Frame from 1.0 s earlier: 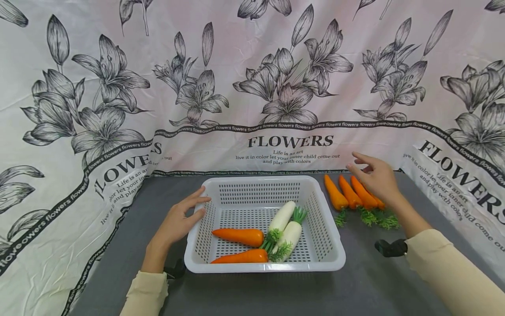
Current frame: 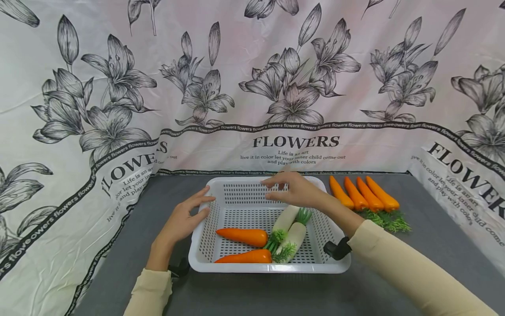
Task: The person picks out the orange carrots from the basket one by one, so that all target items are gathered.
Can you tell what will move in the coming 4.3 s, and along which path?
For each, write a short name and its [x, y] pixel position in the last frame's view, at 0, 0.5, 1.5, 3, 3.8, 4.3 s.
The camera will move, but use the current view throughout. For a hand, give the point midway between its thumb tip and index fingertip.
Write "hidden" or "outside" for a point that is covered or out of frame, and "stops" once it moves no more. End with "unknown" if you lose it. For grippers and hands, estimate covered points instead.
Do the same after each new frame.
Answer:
orange carrot with green leaves: [245, 236] [245, 236] [244, 229] [352, 171] [398, 186] [394, 191]
right hand: [268, 191] [259, 225] [254, 226] [361, 171] [406, 187] [404, 192]

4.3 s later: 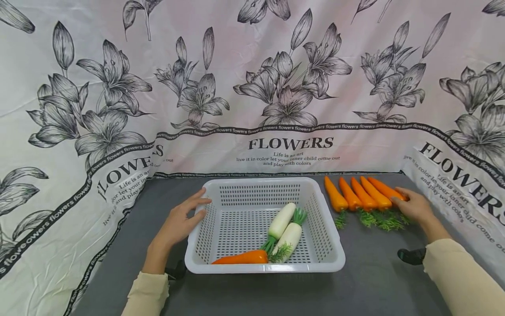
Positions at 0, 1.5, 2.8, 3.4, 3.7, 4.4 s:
right hand: [396, 191] [399, 193] [305, 172] [257, 217] [250, 239] [248, 257]

